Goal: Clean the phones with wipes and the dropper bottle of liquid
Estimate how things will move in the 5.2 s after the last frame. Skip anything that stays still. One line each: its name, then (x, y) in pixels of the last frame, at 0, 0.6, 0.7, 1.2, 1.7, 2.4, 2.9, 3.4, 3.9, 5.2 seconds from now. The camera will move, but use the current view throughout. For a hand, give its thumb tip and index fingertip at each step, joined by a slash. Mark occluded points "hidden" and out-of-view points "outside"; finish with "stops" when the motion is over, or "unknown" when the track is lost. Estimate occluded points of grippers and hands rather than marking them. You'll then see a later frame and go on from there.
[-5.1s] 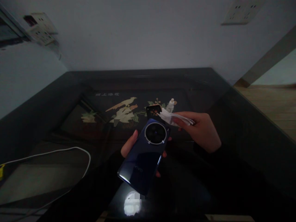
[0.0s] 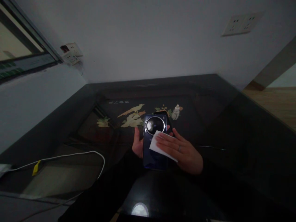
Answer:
blue vivo smartphone: (154, 142) (150, 137) (151, 136) (156, 131) (170, 129) (169, 130) (168, 130) (169, 130) (167, 126) (160, 119)
white wipe: (161, 145) (191, 127) (187, 125) (187, 134) (192, 132) stops
black phone case with charm: (163, 117) (163, 117) (163, 117) (163, 117) (163, 117) (157, 123) (158, 126) (157, 125) (158, 128) (158, 121)
left hand: (137, 126)/(162, 125) (142, 124)/(157, 123) (143, 124)/(158, 124) (158, 124)/(151, 115) (154, 120)/(152, 111) (158, 125)/(154, 117) (156, 126)/(159, 120) (159, 130)/(162, 120) (157, 127)/(154, 117) (157, 120)/(149, 111)
right hand: (171, 152)/(159, 144) (193, 134)/(185, 124) (192, 131)/(183, 122) (177, 134)/(174, 125) (177, 121)/(169, 119) (173, 126)/(171, 117) (176, 122)/(169, 117) (175, 122)/(169, 119) (168, 125)/(170, 114) (162, 119)/(166, 104)

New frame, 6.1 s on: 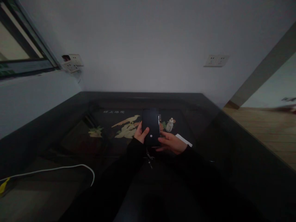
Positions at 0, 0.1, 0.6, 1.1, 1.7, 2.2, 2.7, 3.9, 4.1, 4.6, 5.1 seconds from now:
blue vivo smartphone: (151, 127) (151, 126) (151, 130) (157, 141) (160, 141) (157, 141) (157, 135) stops
white wipe: (184, 141) (184, 141) (184, 141) (184, 141) (184, 141) (184, 141) (184, 141) (182, 140) (182, 141) (172, 138) (172, 136)
black phone case with charm: (151, 128) (151, 128) (151, 131) (157, 142) (160, 143) (157, 142) (157, 136) stops
left hand: (149, 127)/(145, 118) (149, 127)/(145, 118) (148, 129)/(144, 121) (153, 141)/(151, 129) (154, 144)/(153, 130) (154, 139)/(148, 128) (157, 133)/(153, 126) (154, 136)/(148, 128) (152, 140)/(151, 129) (153, 144)/(153, 132) (153, 145)/(153, 132)
right hand: (158, 138)/(153, 132) (157, 140)/(153, 139) (156, 140)/(154, 143) (169, 130)/(164, 126) (171, 129)/(165, 125) (167, 133)/(167, 124) (163, 142)/(163, 134) (179, 136)/(173, 132) (190, 149)/(182, 144) (174, 147)/(168, 142) (171, 147)/(166, 140)

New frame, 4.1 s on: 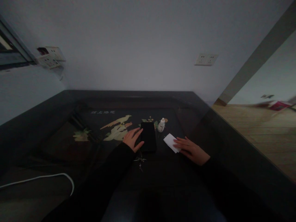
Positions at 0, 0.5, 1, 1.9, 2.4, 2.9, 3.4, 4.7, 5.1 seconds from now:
white wipe: (172, 143) (162, 140) stops
left hand: (143, 141)/(142, 130) (144, 146)/(145, 133) (144, 147)/(144, 134) (120, 129)/(114, 137) (130, 132)/(126, 138) (145, 151)/(138, 129) (147, 155)/(140, 131) stops
right hand: (181, 149)/(173, 145) (166, 148)/(160, 143) (163, 148)/(158, 142) (186, 131)/(193, 138) (183, 134)/(191, 140) (163, 138)/(160, 133) (158, 139)/(154, 132) stops

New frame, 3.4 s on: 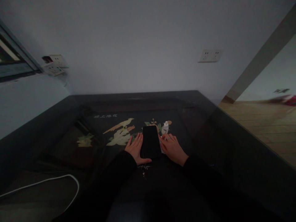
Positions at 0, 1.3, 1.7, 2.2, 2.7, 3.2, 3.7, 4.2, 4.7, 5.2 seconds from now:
blue vivo smartphone: (151, 142) (151, 142) (151, 142) (151, 142) (151, 142) (151, 143) (144, 146) (148, 151) (160, 155) (160, 154)
black phone case with charm: (151, 143) (151, 143) (151, 143) (151, 143) (151, 143) (151, 145) (144, 148) (148, 152) (160, 156) (160, 155)
left hand: (150, 161)/(142, 135) (149, 162)/(143, 136) (150, 162)/(143, 136) (150, 162)/(143, 136) (150, 162)/(143, 136) (146, 132)/(143, 125) (137, 130)/(136, 130) (129, 146)/(129, 142) (138, 160)/(140, 149) (138, 163)/(138, 148)
right hand: (161, 143)/(157, 136) (161, 145)/(157, 137) (162, 144)/(157, 137) (162, 144)/(157, 137) (162, 145)/(158, 138) (154, 162)/(152, 152) (153, 163)/(151, 148) (168, 150)/(162, 141) (170, 147)/(170, 141) (170, 149)/(170, 142)

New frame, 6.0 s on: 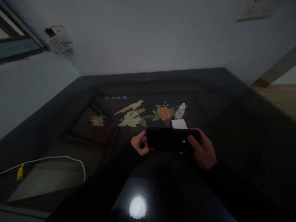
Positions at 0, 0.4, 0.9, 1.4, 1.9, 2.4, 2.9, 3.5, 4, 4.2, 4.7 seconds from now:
left hand: (150, 148)/(152, 139) (149, 149)/(152, 137) (152, 149)/(152, 137) (147, 139)/(152, 132) (147, 141)/(152, 133) (146, 141)/(150, 134) (145, 141)/(149, 136) (147, 139)/(149, 135) (152, 147)/(152, 133) (150, 149)/(153, 138) (149, 147)/(151, 141)

